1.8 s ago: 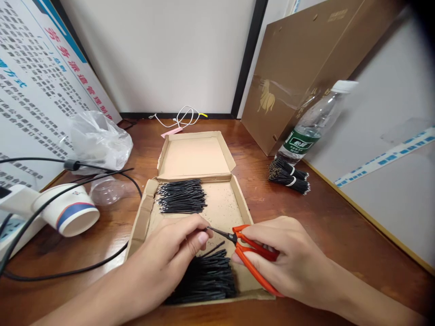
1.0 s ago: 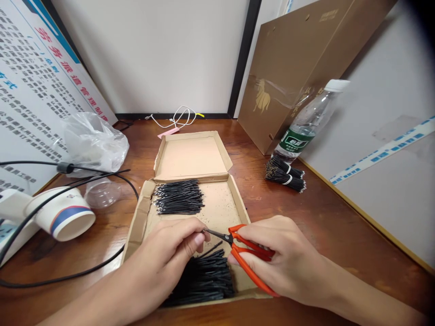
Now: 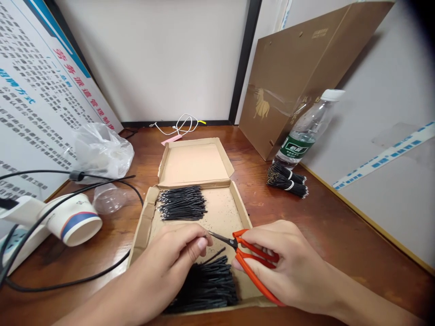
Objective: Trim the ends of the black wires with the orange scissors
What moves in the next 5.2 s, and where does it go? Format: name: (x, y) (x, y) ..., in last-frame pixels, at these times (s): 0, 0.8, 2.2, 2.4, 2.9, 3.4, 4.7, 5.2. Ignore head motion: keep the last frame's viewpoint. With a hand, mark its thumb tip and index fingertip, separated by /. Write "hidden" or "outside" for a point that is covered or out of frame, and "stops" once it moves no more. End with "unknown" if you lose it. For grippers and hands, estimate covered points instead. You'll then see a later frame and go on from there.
orange-handled scissors: (247, 254) (246, 253) (247, 230) (247, 227) (247, 213) (254, 202) (258, 212) (258, 212)
left hand: (205, 237)/(203, 261) (206, 237)/(207, 260) (185, 221)/(193, 225) (184, 220)/(192, 217) (177, 218)/(179, 227) (175, 218)/(174, 228) unknown
right hand: (242, 253)/(257, 268) (239, 252)/(257, 272) (240, 226)/(258, 245) (240, 222)/(255, 239) (239, 213)/(252, 225) (250, 201)/(254, 211) unknown

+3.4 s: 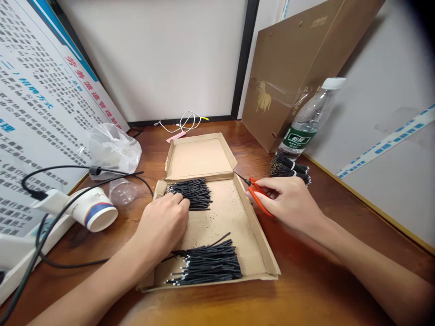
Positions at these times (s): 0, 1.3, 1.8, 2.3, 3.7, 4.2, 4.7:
orange-handled scissors: (256, 190) (260, 199) stops

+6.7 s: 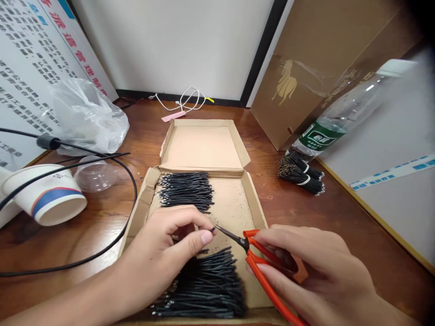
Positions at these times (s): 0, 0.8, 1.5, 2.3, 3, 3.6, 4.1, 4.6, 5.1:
orange-handled scissors: (258, 256) (252, 260) (251, 262) (254, 260) (261, 262) (263, 261) (259, 238) (252, 232) (255, 243)
short black wire: (211, 230) (211, 233) (211, 232) (210, 234) (213, 235) (214, 236) (198, 221) hidden hidden
left hand: (212, 231)/(212, 247) (211, 233)/(215, 245) (212, 233)/(213, 244) (212, 234)/(209, 243) (213, 235)/(214, 250) (214, 233)/(217, 250) (191, 218)/(196, 225) (196, 228)/(198, 237) (203, 238)/(200, 256)
right hand: (259, 257)/(249, 252) (261, 253)/(251, 255) (261, 253)/(255, 257) (268, 256)/(261, 269) (267, 259)/(266, 276) (267, 257)/(271, 277) (263, 236)/(263, 240) (264, 227)/(261, 231) (265, 239)/(260, 241)

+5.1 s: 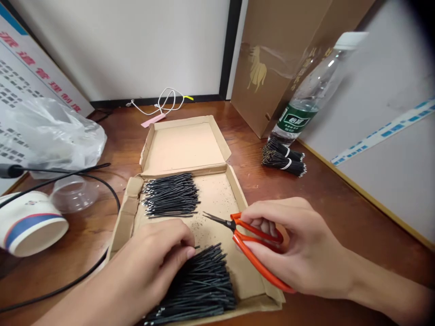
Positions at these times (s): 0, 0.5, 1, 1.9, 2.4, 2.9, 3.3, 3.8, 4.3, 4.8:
orange-handled scissors: (246, 236) (243, 257) (243, 261) (242, 261) (241, 260) (243, 260) (243, 263) stops
left hand: (190, 242)/(189, 260) (197, 247)/(194, 259) (200, 248)/(193, 258) (200, 245)/(192, 259) (201, 243)/(193, 255) (203, 246)/(198, 255) (198, 244)/(198, 261) (194, 241)/(199, 262) (195, 241)/(201, 262) (199, 246)/(203, 259)
right hand: (246, 233)/(243, 236) (242, 257)/(262, 280) (243, 253)/(260, 282) (250, 254)/(244, 271) (247, 257)/(238, 263) (243, 258)/(239, 264) (248, 256)/(238, 258) (250, 254)/(238, 257) (249, 262)/(242, 261) (251, 259)/(242, 262)

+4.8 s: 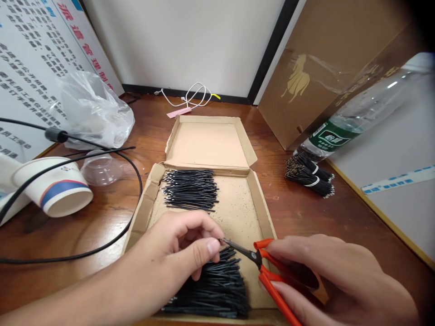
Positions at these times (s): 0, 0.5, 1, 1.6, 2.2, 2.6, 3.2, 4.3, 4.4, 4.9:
left hand: (221, 241)/(223, 255) (222, 239)/(222, 254) (223, 240)/(222, 260) (224, 241)/(224, 265) (223, 243)/(227, 268) (222, 241)/(228, 266) (222, 239)/(225, 263) (221, 244)/(219, 255) stops
right hand: (275, 266)/(268, 268) (274, 264)/(264, 272) (272, 265)/(259, 268) (270, 268)/(262, 273) (272, 269)/(263, 271) (277, 271)/(262, 269) (277, 268)/(267, 274) (280, 273)/(281, 296) (283, 271)/(282, 293) (281, 269)/(266, 274)

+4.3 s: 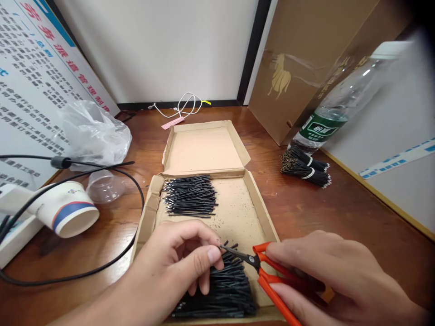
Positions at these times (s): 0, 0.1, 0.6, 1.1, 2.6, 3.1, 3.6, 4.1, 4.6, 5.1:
orange-handled scissors: (268, 270) (267, 268) (268, 264) (273, 215) (264, 211) (264, 212) (262, 210) (264, 211) (263, 211) (246, 239)
short black wire: (220, 247) (219, 245) (217, 249) (193, 228) (191, 224) (188, 221) (185, 217) (187, 217) (188, 221) (199, 222)
left hand: (221, 247)/(221, 258) (222, 246)/(221, 257) (221, 245)/(221, 260) (194, 226)/(199, 236) (198, 222)/(197, 231) (198, 219)/(195, 226) (193, 217)/(189, 224) (193, 217)/(190, 225) (197, 222)/(196, 231) (201, 227)/(201, 233)
right hand: (279, 269)/(282, 291) (281, 267)/(282, 289) (279, 265)/(265, 271) (274, 211)/(266, 210) (263, 212)/(265, 213) (262, 212)/(265, 213) (264, 213)/(266, 214) (262, 213)/(265, 214) (260, 211)/(261, 210) (243, 238)/(240, 238)

